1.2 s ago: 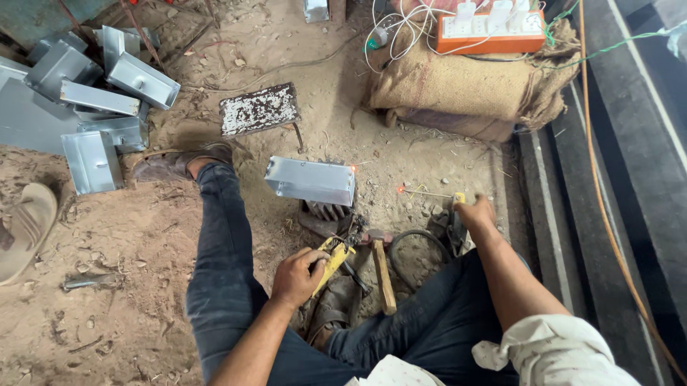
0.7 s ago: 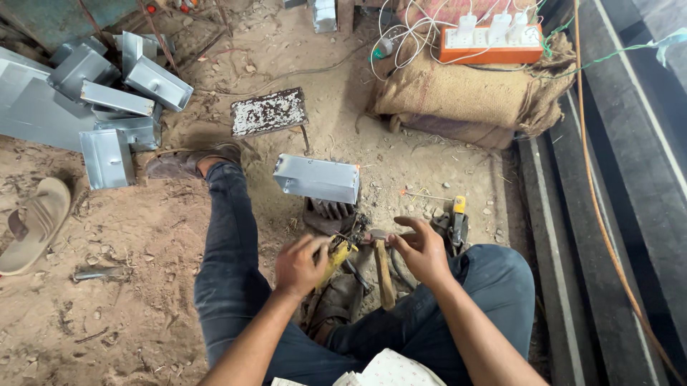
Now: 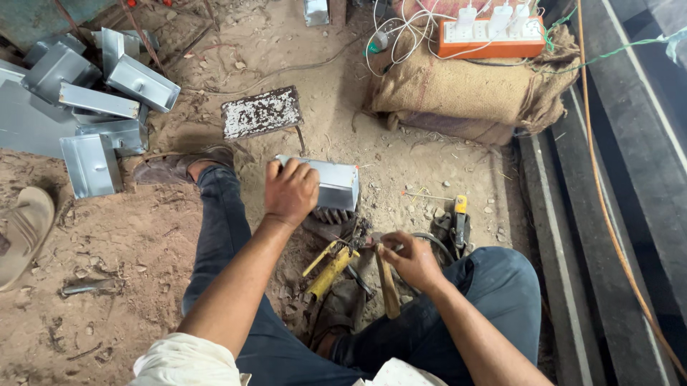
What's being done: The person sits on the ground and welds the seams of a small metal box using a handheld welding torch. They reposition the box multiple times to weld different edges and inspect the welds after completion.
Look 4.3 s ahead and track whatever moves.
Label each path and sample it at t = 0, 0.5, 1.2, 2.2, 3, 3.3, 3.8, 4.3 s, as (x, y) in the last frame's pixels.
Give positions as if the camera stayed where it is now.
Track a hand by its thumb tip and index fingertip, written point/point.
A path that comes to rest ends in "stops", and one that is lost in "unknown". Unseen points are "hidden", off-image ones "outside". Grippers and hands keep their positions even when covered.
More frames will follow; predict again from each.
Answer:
small welded metal box: (322, 183) (322, 209) (316, 262) (306, 254) (302, 255) (303, 243) (299, 235) (298, 227)
left hand: (315, 172)/(307, 181) (291, 194)/(286, 196) (278, 242)/(261, 256) (285, 245)/(261, 276) (265, 226)/(260, 239) (265, 214)/(245, 230) (256, 216)/(242, 227) (269, 227)/(265, 224)
right hand: (381, 251)/(384, 238) (376, 259)/(379, 244) (382, 269)/(376, 255) (380, 273)/(371, 261) (371, 274)/(368, 256) stops

